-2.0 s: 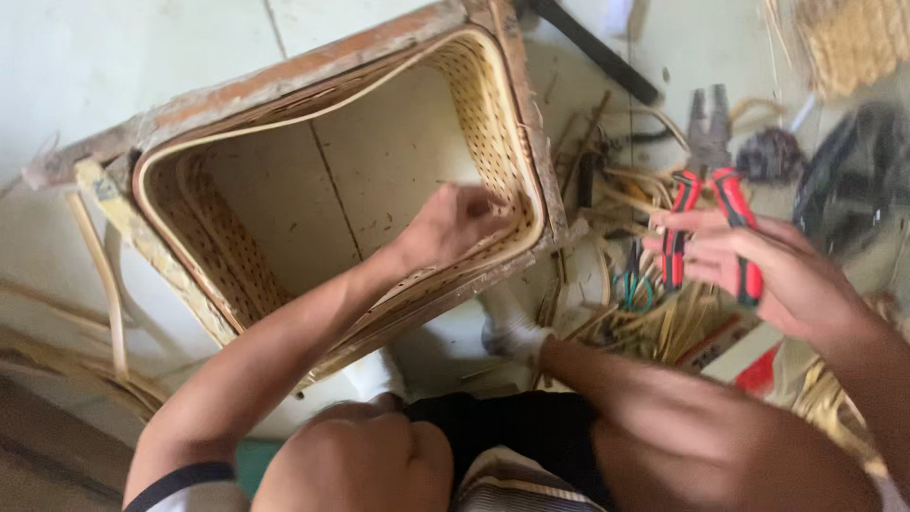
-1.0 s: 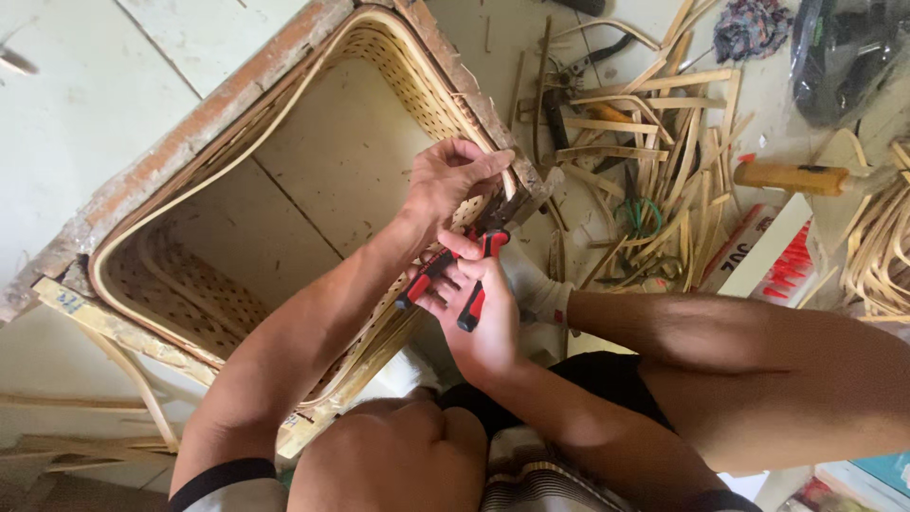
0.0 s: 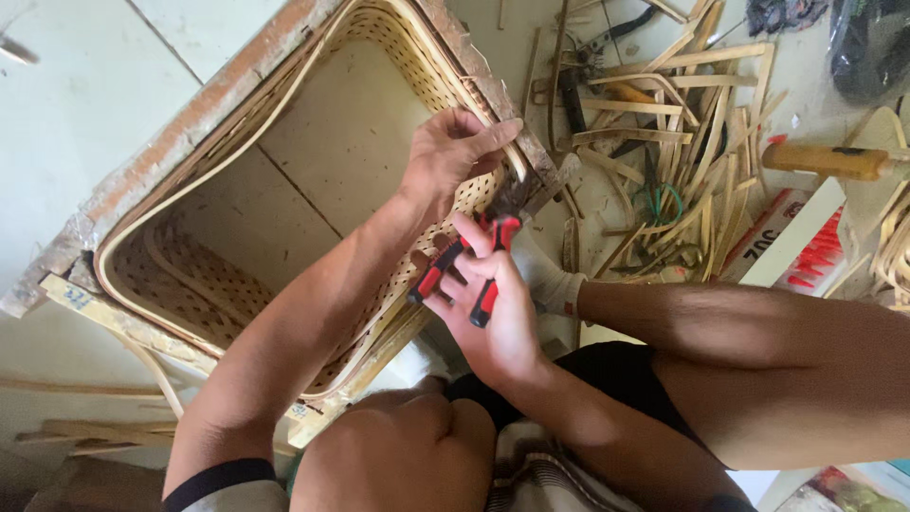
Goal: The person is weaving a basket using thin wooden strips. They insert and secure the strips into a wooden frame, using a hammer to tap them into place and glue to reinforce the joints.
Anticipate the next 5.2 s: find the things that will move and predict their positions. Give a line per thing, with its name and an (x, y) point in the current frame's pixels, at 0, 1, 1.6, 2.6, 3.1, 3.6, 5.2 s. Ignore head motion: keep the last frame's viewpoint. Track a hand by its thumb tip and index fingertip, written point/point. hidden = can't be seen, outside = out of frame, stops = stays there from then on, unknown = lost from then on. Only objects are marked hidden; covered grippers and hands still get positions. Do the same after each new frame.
red and black pliers: (482, 247) (541, 230) (601, 161) (490, 34) hidden hidden hidden
left hand: (510, 127)/(482, 135) (343, 117)/(277, 54) (320, 83)/(225, 29) (247, 356)/(212, 349) (270, 323)/(252, 311) (213, 232)/(91, 244) (67, 322)/(62, 323)
right hand: (478, 263)/(452, 218) (518, 255)/(507, 272) (609, 217)/(592, 227) outside outside outside (430, 125)/(377, 108)

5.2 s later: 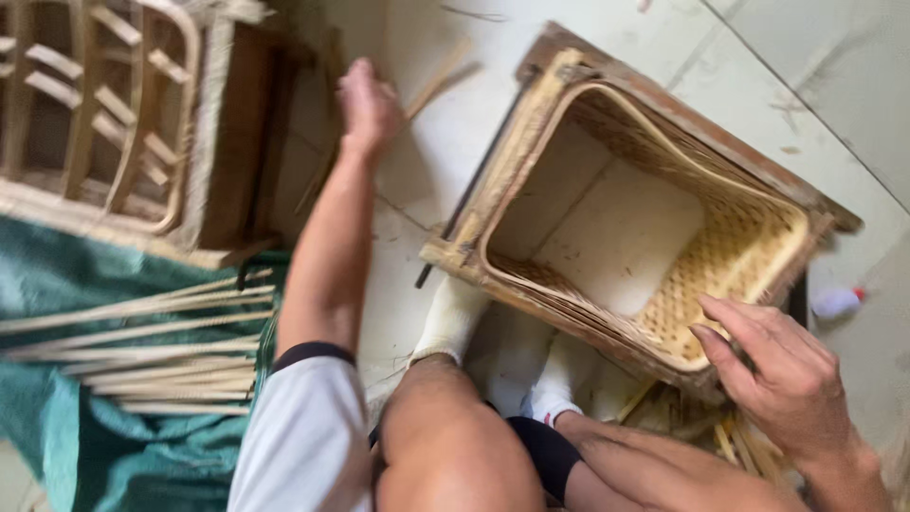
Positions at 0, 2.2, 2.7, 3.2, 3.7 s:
long bamboo strip: (338, 107) (751, 243) (816, 445) (763, 446) (770, 463)
left hand: (373, 60)/(365, 54) (533, 221)/(559, 185) (690, 428)/(695, 367) (711, 426)/(710, 390) (716, 394)/(677, 362)
right hand: (703, 331)/(710, 294) (625, 157)/(608, 150) (800, 367)/(785, 352) (772, 387)/(746, 389) (780, 404)/(746, 396)

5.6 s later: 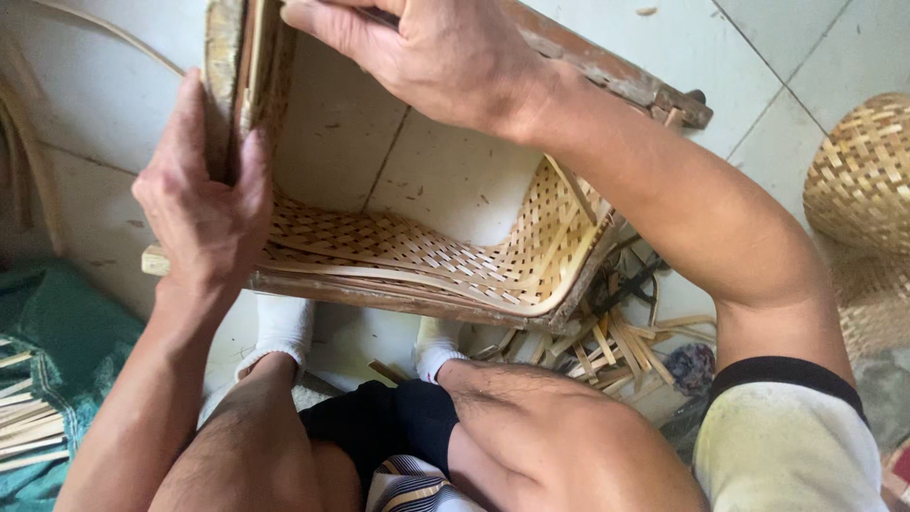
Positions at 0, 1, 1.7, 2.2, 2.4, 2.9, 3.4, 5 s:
long bamboo strip: (427, 50) (446, 77) (448, 68) (426, 74) (426, 86) stops
long bamboo strip: hidden hidden (126, 127) (105, 115) (96, 142) (281, 133) hidden (448, 138)
left hand: (247, 140)/(190, 76) (258, 145)/(262, 56) (53, 95)/(39, 85) (132, 120)/(109, 114) (124, 171)/(122, 172) (308, 270)/(277, 225) (269, 165)/(196, 100) (255, 168)/(258, 102)
right hand: (304, 28)/(298, 16) (311, 96)/(289, 72) (437, 99)/(430, 59) (404, 147)/(384, 114) (419, 199)/(400, 164) (355, 216)/(342, 192) unknown

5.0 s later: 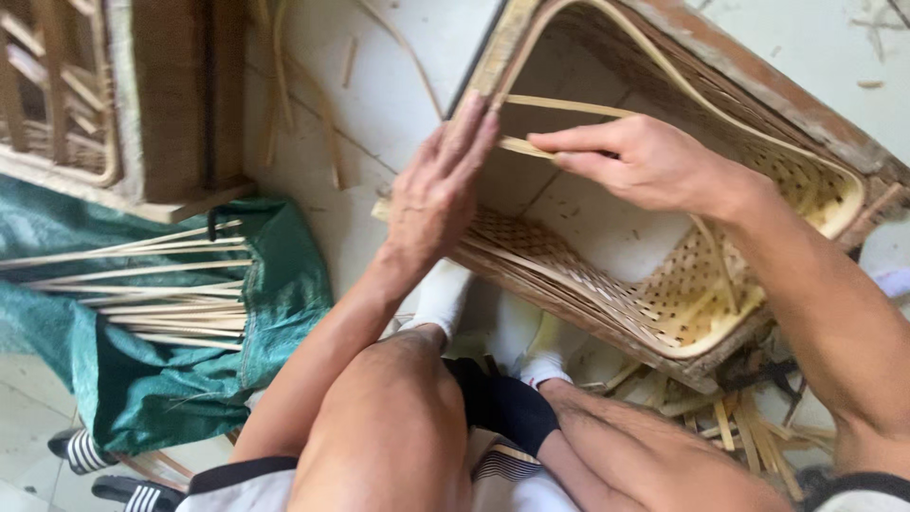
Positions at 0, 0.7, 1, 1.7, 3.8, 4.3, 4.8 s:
long bamboo strip: (647, 178) (636, 194) stops
short bamboo strip: hidden (352, 35) (772, 228) (746, 323) (763, 289) stops
left hand: (462, 168)/(491, 116) (393, 20)/outside (583, 243)/(606, 235) (528, 342)/(566, 300) unknown
right hand: (562, 165)/(536, 142) (736, 222)/(758, 201) (732, 243)/(708, 226) (818, 230)/(846, 194) (767, 219)/(820, 198) (815, 269)/(868, 248) (772, 381)/(757, 391)

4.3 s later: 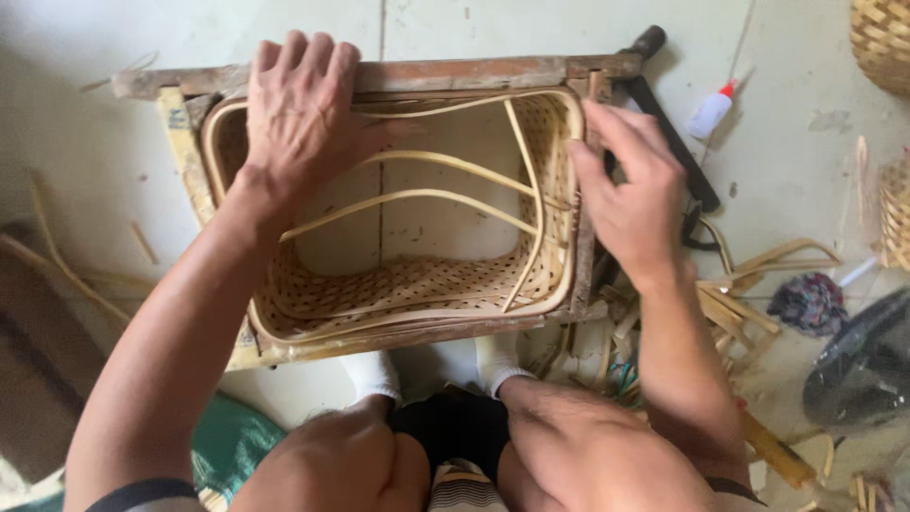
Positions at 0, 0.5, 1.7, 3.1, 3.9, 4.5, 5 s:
knife with wooden handle: (669, 265) (669, 265) (730, 88) (741, 173) hidden hidden hidden
short bamboo strip: hidden hidden hidden hidden (52, 282) (18, 276) (440, 237)
left hand: (400, 136)/(339, 67) (339, 106)/(303, 91) (419, 134)/(405, 93) (428, 84)/(445, 14) (191, 147)/(171, 111) (163, 310)/(172, 302) (455, 299)/(473, 277)
right hand: (585, 147)/(602, 107) (681, 234)/(680, 248) (558, 84)/(577, 87) (744, 198)/(739, 205) (703, 224)/(723, 226) (730, 184)/(741, 148) (455, 136)/(418, 103)

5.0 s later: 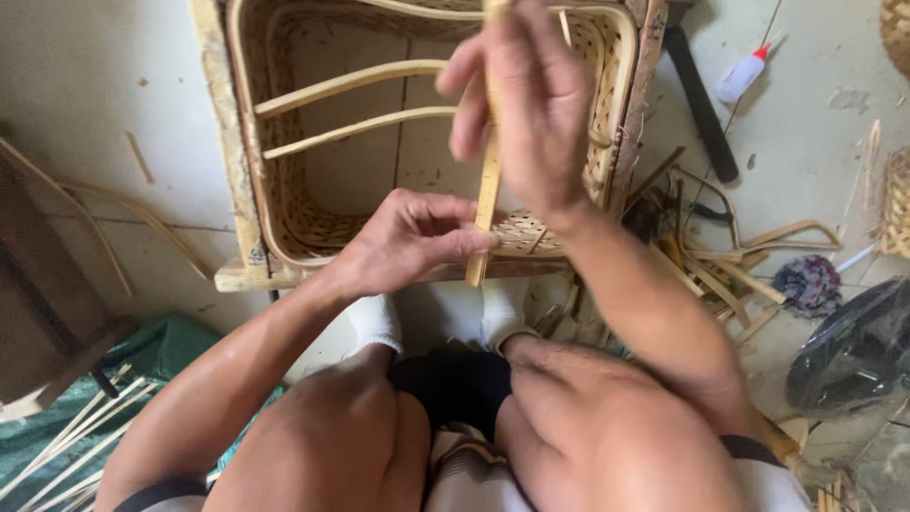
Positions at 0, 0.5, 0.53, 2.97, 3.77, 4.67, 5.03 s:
short bamboo strip: (492, 142) (532, 164) (531, 163) (523, 54) stops
short bamboo strip: (71, 206) (71, 206) (71, 206) hidden (256, 279) (489, 153) (487, 138)
left hand: (479, 239)/(497, 220) (438, 291)/(445, 242) (438, 291)/(446, 242) outside (291, 240)/(282, 223) (423, 298)/(426, 254) (420, 60)/outside
right hand: (523, 22)/outside (537, 59)/(551, 23) (538, 58)/(551, 22) (550, 37)/outside (443, 127)/(453, 30) (476, 59)/(478, 11) (475, 55)/(485, 7)

